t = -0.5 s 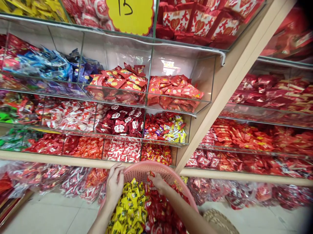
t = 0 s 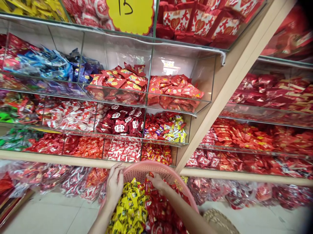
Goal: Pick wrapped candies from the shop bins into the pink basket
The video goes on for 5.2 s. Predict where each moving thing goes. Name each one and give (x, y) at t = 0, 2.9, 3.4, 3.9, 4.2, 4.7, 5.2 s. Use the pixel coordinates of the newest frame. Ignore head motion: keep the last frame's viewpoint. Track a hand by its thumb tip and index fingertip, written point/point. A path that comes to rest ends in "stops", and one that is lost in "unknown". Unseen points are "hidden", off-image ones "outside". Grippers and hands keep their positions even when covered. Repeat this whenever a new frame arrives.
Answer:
pink plastic basket: (148, 202) (149, 202) (150, 202) (150, 198) (148, 196) stops
right hand: (147, 176)/(147, 174) (140, 181)/(140, 183) (134, 179)/(131, 179) (150, 156)/(159, 144) (146, 160)/(156, 145) (149, 161)/(157, 145) (151, 161)/(157, 147)

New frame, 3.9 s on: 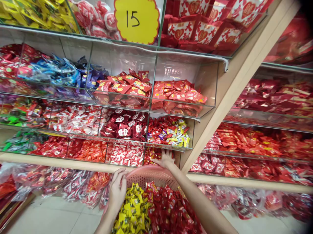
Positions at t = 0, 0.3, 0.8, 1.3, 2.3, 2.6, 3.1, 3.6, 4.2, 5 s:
pink plastic basket: (154, 205) (152, 202) (150, 201) (150, 200) (150, 199) (151, 199) (151, 199) (151, 199) (151, 199) (153, 207)
handful of red and gold candies: hidden hidden hidden hidden hidden hidden hidden (166, 157) (167, 156) (150, 183)
right hand: (153, 160)/(162, 148) (149, 165)/(159, 149) (152, 166)/(160, 149) (154, 166)/(160, 151) (158, 161)/(160, 152) (159, 156)/(160, 149) (158, 149)/(162, 144) (163, 146)/(166, 143) (164, 145)/(163, 144) (146, 183)/(145, 182)

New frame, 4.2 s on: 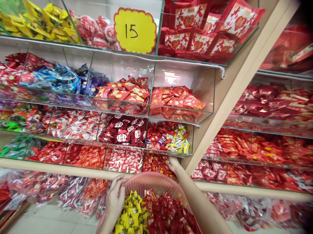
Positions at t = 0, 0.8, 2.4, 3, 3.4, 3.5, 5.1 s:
pink plastic basket: (150, 209) (151, 218) stops
handful of red and gold candies: (167, 162) (150, 191) (154, 191) (154, 194) hidden hidden hidden
left hand: (123, 186)/(127, 182) (123, 186)/(127, 182) (123, 186)/(127, 182) (129, 187)/(133, 181) (142, 189)/(142, 191) (143, 190)/(143, 191) (52, 185)/(53, 188)
right hand: (163, 150)/(163, 149) (145, 192)/(144, 190) (152, 190)/(153, 194) (154, 194)/(150, 189) (174, 208)/(169, 204) (177, 214)/(172, 210) (180, 229)/(174, 223)

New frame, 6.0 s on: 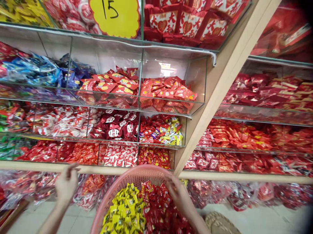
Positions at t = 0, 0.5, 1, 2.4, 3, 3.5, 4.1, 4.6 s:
handful of red and gold candies: hidden hidden hidden (160, 153) (152, 184) (150, 188) stops
left hand: (75, 169)/(77, 164) (118, 180)/(120, 171) (120, 181)/(122, 172) (119, 181)/(123, 174) (123, 181)/(127, 173) (131, 178)/(135, 169) stops
right hand: (168, 182)/(164, 176) (150, 160)/(153, 147) (152, 159)/(151, 149) (158, 144)/(156, 143) (152, 175)/(149, 177) (149, 178)/(148, 179) (150, 179)/(148, 181) (152, 178)/(148, 183)

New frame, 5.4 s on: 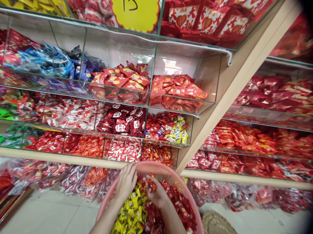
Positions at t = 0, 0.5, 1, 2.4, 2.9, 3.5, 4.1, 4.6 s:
pink plastic basket: (149, 202) (149, 202) (150, 202) (148, 197) (149, 192) (149, 187) (146, 192) (148, 187)
handful of red and gold candies: (151, 184) (153, 184) (152, 181) (150, 179) (154, 174) hidden hidden hidden
right hand: (149, 178)/(149, 177) (152, 177)/(152, 178) (153, 175)/(153, 176) (153, 175)/(155, 177) (156, 165)/(156, 161) (152, 154)/(163, 147) stops

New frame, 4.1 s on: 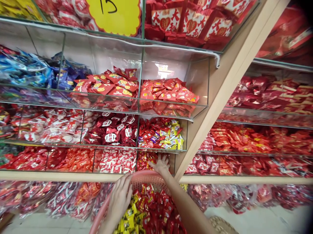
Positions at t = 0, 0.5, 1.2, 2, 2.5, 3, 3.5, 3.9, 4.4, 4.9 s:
pink plastic basket: (143, 208) (145, 202) (145, 206) (144, 216) (147, 222) stops
handful of red and gold candies: hidden hidden (159, 159) (161, 183) (153, 200) (150, 206) (156, 206) (154, 205) (148, 199) (148, 198)
left hand: (130, 186)/(133, 175) (130, 186)/(133, 175) (131, 185)/(134, 175) (132, 185)/(134, 175) (141, 185)/(145, 177) (146, 195)/(150, 190) (140, 189)/(143, 183) (141, 190)/(145, 184) (148, 199)/(150, 189) (147, 199)/(149, 187)
right hand: (149, 162)/(160, 155) (151, 161)/(160, 155) (155, 153)/(158, 150) (160, 172)/(157, 175) (153, 188)/(150, 187) (148, 192)/(144, 193) (158, 194)/(156, 191) (156, 194)/(153, 190) (150, 186)/(148, 185) (152, 187)/(150, 186)

